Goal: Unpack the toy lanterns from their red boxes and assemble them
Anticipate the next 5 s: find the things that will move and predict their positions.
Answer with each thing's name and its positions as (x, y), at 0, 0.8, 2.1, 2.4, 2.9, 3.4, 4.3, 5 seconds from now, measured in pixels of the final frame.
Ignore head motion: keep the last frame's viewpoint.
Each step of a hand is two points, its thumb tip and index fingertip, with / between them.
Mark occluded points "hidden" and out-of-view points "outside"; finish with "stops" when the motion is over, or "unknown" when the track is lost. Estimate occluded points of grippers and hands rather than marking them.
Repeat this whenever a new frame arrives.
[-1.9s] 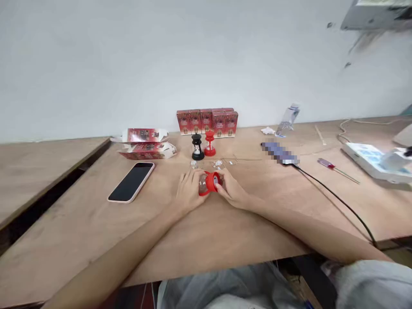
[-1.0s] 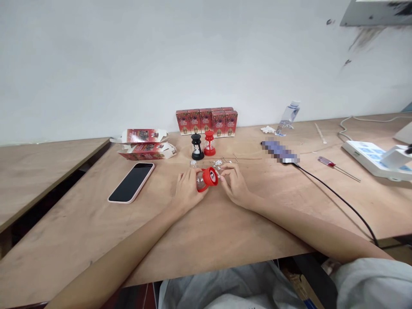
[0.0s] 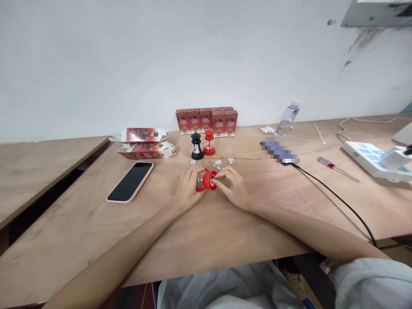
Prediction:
right hand: (216, 180)/(215, 181) (218, 182)/(219, 185) (215, 179)/(215, 181) (215, 178)/(215, 181) (216, 179)/(215, 181) (214, 179)/(214, 180) (215, 180)/(215, 182) (233, 158)/(232, 161)

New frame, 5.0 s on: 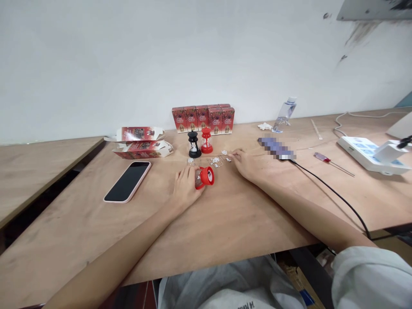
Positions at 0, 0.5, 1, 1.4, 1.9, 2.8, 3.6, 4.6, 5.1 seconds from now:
red toy lantern with round globe: (204, 178) (205, 178) (204, 178) (204, 178) (203, 176) (229, 135) (224, 139) stops
red cardboard lantern box: (215, 121) (215, 121) (215, 121) (215, 121) (215, 121) (215, 121) (215, 121) (216, 140) (212, 165)
left hand: (202, 183)/(200, 171) (203, 182)/(201, 171) (202, 183)/(201, 172) (201, 183)/(200, 170) (202, 183)/(196, 169) (231, 132)/(232, 133) (224, 188)/(233, 176) (208, 175)/(203, 162) (198, 168)/(199, 162)
right hand: (230, 155)/(229, 158) (214, 175)/(211, 178) (213, 177)/(213, 180) (226, 160)/(226, 163) (227, 157)/(229, 150) (235, 149)/(230, 148) (240, 123)/(237, 115) (226, 138)/(230, 132) (230, 161)/(225, 159)

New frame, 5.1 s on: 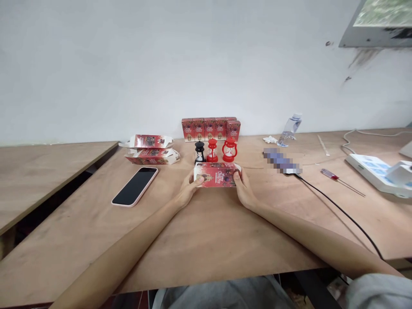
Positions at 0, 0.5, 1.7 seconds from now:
red cardboard lantern box: (217, 175) (202, 168) (213, 175)
left hand: (204, 177)/(204, 172) (183, 162)/(190, 165) (198, 188)/(201, 167)
right hand: (234, 172)/(230, 170) (233, 172)/(231, 164) (227, 178)/(226, 179)

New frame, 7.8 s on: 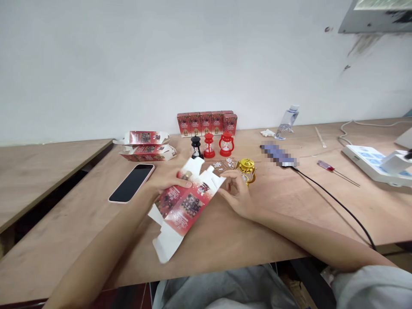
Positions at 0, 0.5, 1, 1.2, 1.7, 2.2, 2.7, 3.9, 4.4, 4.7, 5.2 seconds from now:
red cardboard lantern box: (185, 204) (136, 113) (159, 129) stops
gold toy lantern: (246, 171) (246, 171) (246, 171) (246, 171) (239, 167) (220, 189) (217, 179) (214, 178) (214, 178) (211, 176) (213, 179)
left hand: (192, 185)/(194, 178) (149, 110)/(150, 107) unknown
right hand: (218, 189)/(221, 181) (215, 199)/(212, 195) (216, 202)/(210, 199) (223, 192)/(222, 188) (230, 175)/(227, 164) (224, 197)/(224, 194) (240, 163)/(240, 169) (231, 170)/(235, 172) (232, 167)/(234, 169) (254, 152)/(256, 155) (246, 163)/(242, 160)

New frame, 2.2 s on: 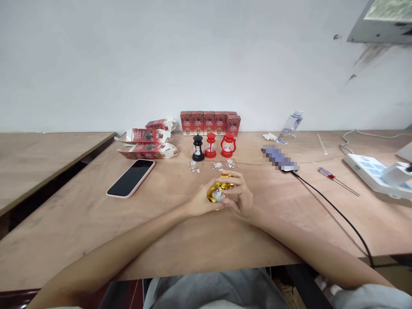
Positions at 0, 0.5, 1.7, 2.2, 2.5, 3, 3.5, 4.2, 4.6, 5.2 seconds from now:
gold toy lantern: (220, 189) (217, 178) (214, 178) (214, 178) (211, 175) (214, 178) (209, 181) (209, 185) stops
left hand: (227, 203)/(226, 186) (223, 191)/(217, 176) (211, 175)/(206, 175) (210, 173)/(205, 175) (205, 170)/(203, 174) (209, 176)/(204, 171) (211, 190)/(216, 183) (212, 189)/(216, 176) stops
right hand: (223, 197)/(223, 194) (241, 164)/(241, 170) (231, 171)/(235, 173) (233, 168)/(234, 169) (256, 154)/(258, 158) (246, 165)/(243, 161) (217, 196)/(217, 194) (232, 176)/(228, 177) (245, 161)/(245, 164) (215, 188)/(214, 190)

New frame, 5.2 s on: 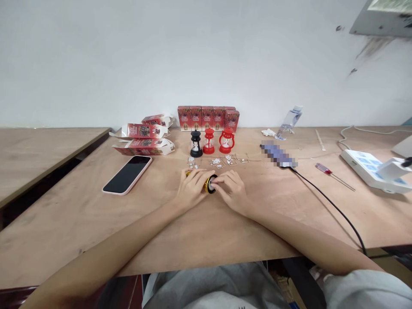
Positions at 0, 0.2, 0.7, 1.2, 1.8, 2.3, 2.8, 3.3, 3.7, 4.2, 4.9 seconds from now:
right hand: (213, 184)/(212, 186) (214, 184)/(213, 186) (216, 187)/(214, 187) (215, 187)/(215, 188) (213, 186)/(217, 192) (215, 185)/(216, 188) (216, 186)/(214, 190) (214, 188)/(214, 185) (215, 189)/(213, 190) (214, 190)/(210, 190) (213, 195)/(210, 178)

